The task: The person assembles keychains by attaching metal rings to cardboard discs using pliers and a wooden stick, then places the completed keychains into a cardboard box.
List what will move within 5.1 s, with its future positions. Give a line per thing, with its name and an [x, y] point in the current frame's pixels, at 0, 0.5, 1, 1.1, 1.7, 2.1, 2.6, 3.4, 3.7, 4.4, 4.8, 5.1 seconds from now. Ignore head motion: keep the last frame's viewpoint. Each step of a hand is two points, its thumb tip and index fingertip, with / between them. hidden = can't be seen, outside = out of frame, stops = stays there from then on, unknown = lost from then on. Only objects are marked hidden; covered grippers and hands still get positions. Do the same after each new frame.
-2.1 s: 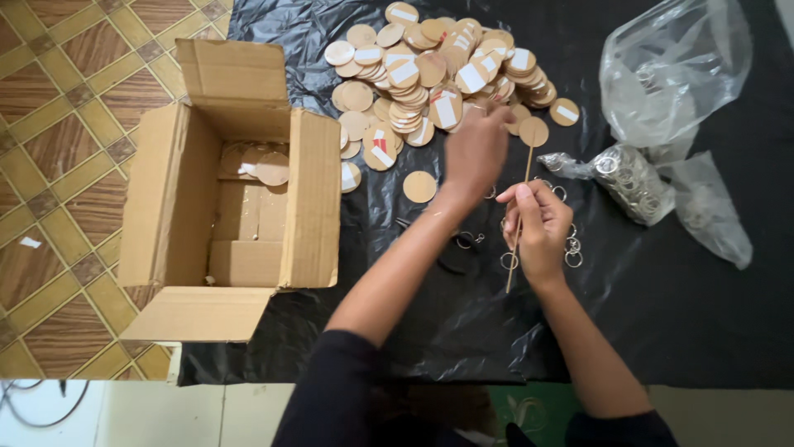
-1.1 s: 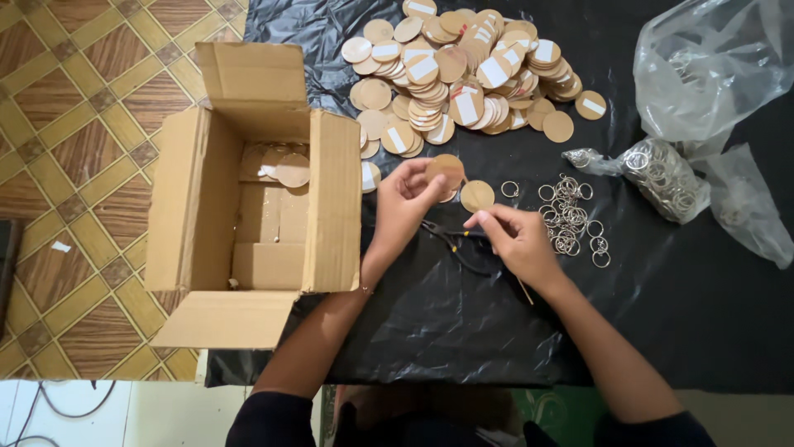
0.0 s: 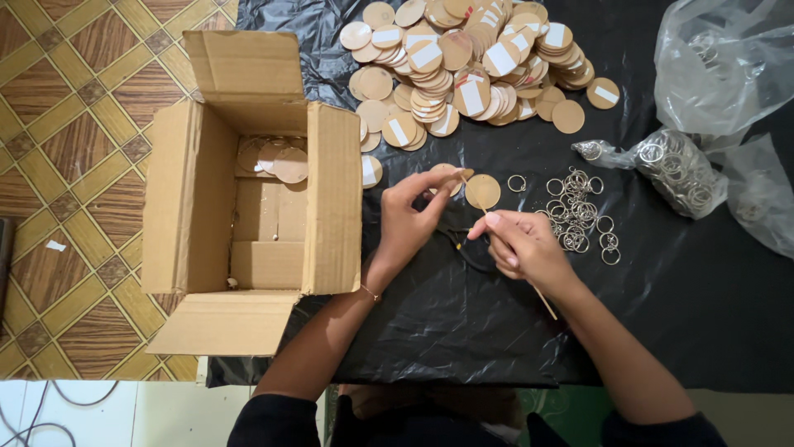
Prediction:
thin wooden stick: [509, 248] [502, 249] [491, 224] [488, 224] [490, 241] [483, 270] [532, 203] [534, 201] [530, 202] [524, 204] [509, 214] [503, 244]
brown disc with red mark: [454, 178] [454, 182] [468, 202] [468, 201] [455, 203] [429, 162] [476, 200] [480, 195] stops
brown disc with white label: [368, 171] [368, 171] [368, 171] [368, 171] [368, 171] [368, 171] [368, 171] [377, 171] [380, 171] [389, 157] [437, 177] [443, 180]
left hand: [458, 183]/[461, 171] [456, 188]/[463, 178] [472, 203]/[486, 202] [469, 204]/[484, 203] [473, 201]/[482, 196] [430, 167]/[425, 156] [478, 206]/[466, 185] [391, 181]/[378, 134] [389, 187]/[363, 129] [392, 174]/[393, 144] [435, 177]/[429, 153] [439, 181]/[428, 166]
right hand: [490, 216]/[471, 232] [488, 218]/[467, 232] [488, 213]/[472, 229] [486, 217]/[470, 229] [485, 222]/[464, 228] [465, 251]/[450, 261] [495, 204]/[523, 215] [496, 196]/[531, 219] [500, 195]/[529, 221] [497, 198]/[522, 226] [502, 202]/[502, 238] [487, 214]/[504, 254]

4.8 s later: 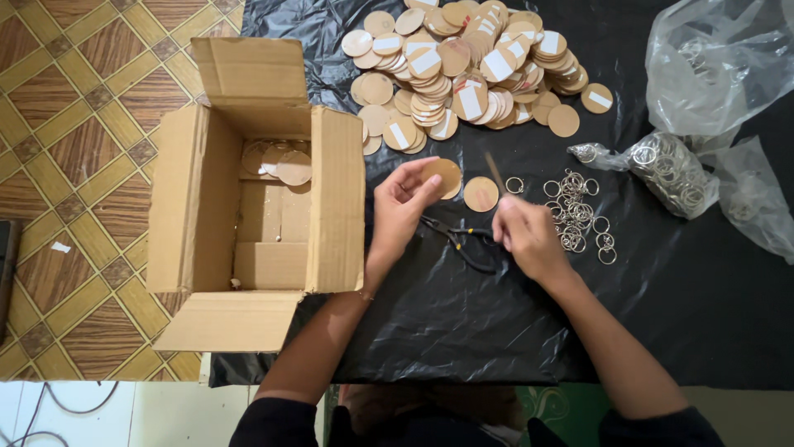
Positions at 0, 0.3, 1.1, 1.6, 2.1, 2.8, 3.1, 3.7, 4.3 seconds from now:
thin wooden stick: [510, 211] [504, 240] [505, 250] [508, 242] [491, 231] [487, 255] [488, 259] [605, 190] [597, 180]
brown disc with white label: [439, 176] [445, 179] [447, 181] [469, 213] [461, 202] [442, 185] [424, 170] [423, 181] [426, 188]
left hand: [437, 177]/[431, 153] [442, 180]/[430, 166] [456, 187]/[451, 170] [470, 214]/[478, 204] [471, 206]/[472, 193] [453, 187]/[448, 177] [424, 169]/[413, 159] [425, 175]/[421, 157] [428, 183]/[428, 167]
right hand: [503, 199]/[503, 235] [489, 212]/[506, 251] [481, 217]/[501, 251] [491, 211]/[503, 247] [486, 217]/[476, 246] [476, 229]/[472, 261] [472, 241]/[470, 272] [585, 177]/[582, 157] [581, 188]/[581, 181]

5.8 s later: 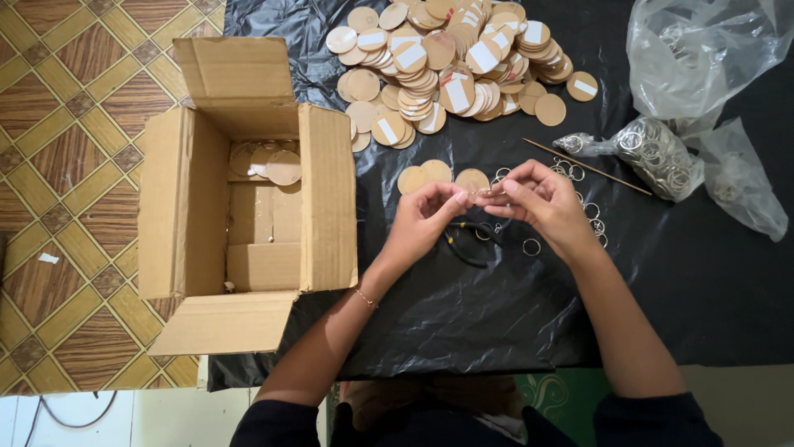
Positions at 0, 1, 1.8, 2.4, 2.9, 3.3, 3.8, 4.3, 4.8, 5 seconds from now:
black and yellow pliers: [455, 233] [455, 233] [476, 218] [488, 176] stops
metal key ring with chain: [489, 192] [463, 200] [422, 172] [431, 174] [435, 178] stops
left hand: [468, 196]/[469, 190] [464, 199]/[462, 196] [419, 164]/[422, 165] [430, 171]/[427, 173] [433, 176]/[432, 177] stops
right hand: [508, 184]/[504, 181] [476, 205]/[477, 199] [481, 225]/[488, 232] [494, 198]/[497, 190] stops

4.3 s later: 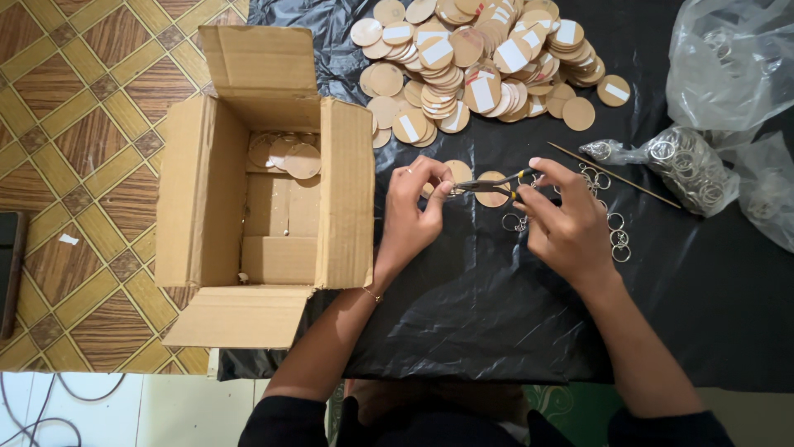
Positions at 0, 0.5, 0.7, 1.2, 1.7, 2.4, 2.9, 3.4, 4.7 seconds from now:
black and yellow pliers: [509, 185] [510, 186] [512, 185] [511, 184] [514, 184] [526, 174] [520, 182] [516, 190] [523, 183]
brown disc with white label: [431, 187] [431, 187] [431, 187] [431, 187] [431, 187] [435, 183] [444, 173] [449, 175] [451, 183]
metal key ring with chain: [453, 190] [455, 187] [457, 186] [460, 188] [461, 190] [475, 180] [464, 187] [462, 194] [470, 190]
left hand: [454, 183]/[451, 188] [456, 182]/[452, 187] [458, 181]/[454, 185] [457, 181]/[459, 186] [456, 182]/[461, 187] [448, 201]/[423, 160] [452, 178]/[443, 163] [458, 180]/[459, 169] [464, 190]/[464, 180]
right hand: [518, 195]/[523, 188] [516, 202]/[520, 194] [519, 200]/[523, 192] [517, 201]/[522, 193] [522, 195]/[528, 187] [532, 190]/[537, 183] [526, 199]/[527, 196] [525, 202]/[523, 206] [531, 198]/[533, 198]

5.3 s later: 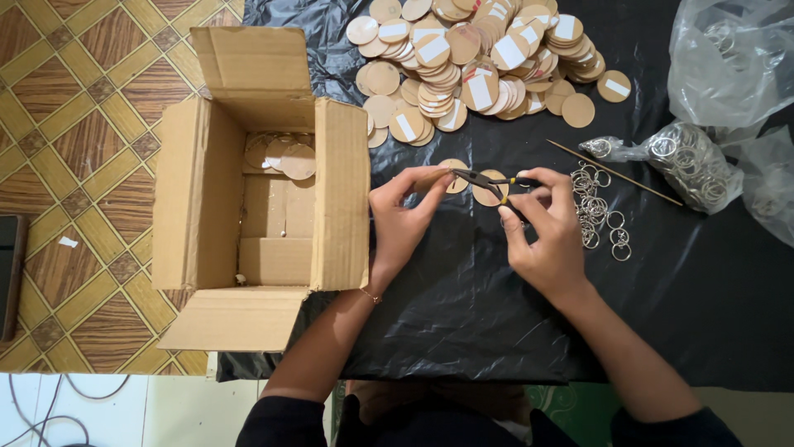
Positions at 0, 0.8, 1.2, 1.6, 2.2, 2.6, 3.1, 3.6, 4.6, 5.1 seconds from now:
black and yellow pliers: [500, 187] [493, 192] [493, 191] [493, 193] [497, 196] [500, 192] [522, 179] [525, 183] [547, 184] [590, 149]
brown disc with white label: [432, 181] [433, 178] [432, 178] [432, 179] [437, 182] [432, 181] [351, 178] [248, 174] [260, 181] [264, 184]
metal key ring with chain: [453, 181] [455, 182] [454, 181] [453, 179] [456, 184] [452, 180] hidden hidden hidden [269, 160]
left hand: [453, 178]/[448, 170] [454, 178]/[452, 173] [453, 177]/[451, 173] [453, 178]/[451, 173] [459, 183]/[455, 179] [452, 182]/[449, 174] [485, 246]/[490, 238] [242, 162]/[251, 147] [252, 161]/[245, 155] [498, 264]/[489, 252]
right hand: [505, 205]/[509, 201] [496, 216]/[493, 213] [495, 215]/[492, 214] [496, 215]/[493, 216] [501, 212]/[501, 215] [505, 208]/[502, 215] [525, 196]/[519, 208] [527, 198]/[517, 210] [541, 188]/[532, 202] [587, 159]/[575, 172]

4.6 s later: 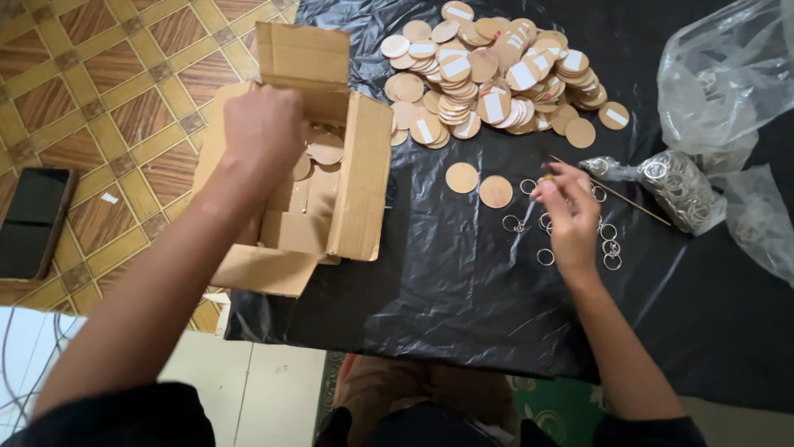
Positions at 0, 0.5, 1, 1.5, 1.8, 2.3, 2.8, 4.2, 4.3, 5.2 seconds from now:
black and yellow pliers: [550, 181] [589, 155] [596, 153] [589, 151] [583, 154] [515, 185] [506, 188] [514, 185] stops
metal key ring with chain: [514, 223] [514, 223] [513, 227] [511, 230] [509, 232] [462, 189] [454, 189] [468, 185] stops
left hand: [291, 136]/[286, 131] [500, 250]/[493, 239] [514, 237]/[513, 222] [521, 238]/[517, 232] [521, 239]/[515, 232] [467, 193]/[462, 186] [463, 190]/[459, 182] [468, 179]/[467, 177] stops
right hand: [544, 184]/[535, 198] [586, 163]/[575, 176] [593, 161]/[583, 174] [584, 163]/[575, 175] [582, 164]/[573, 178] [516, 205]/[520, 200] [512, 205]/[516, 201] [520, 199]/[522, 195] [519, 201]/[521, 196] [519, 191]/[524, 186]

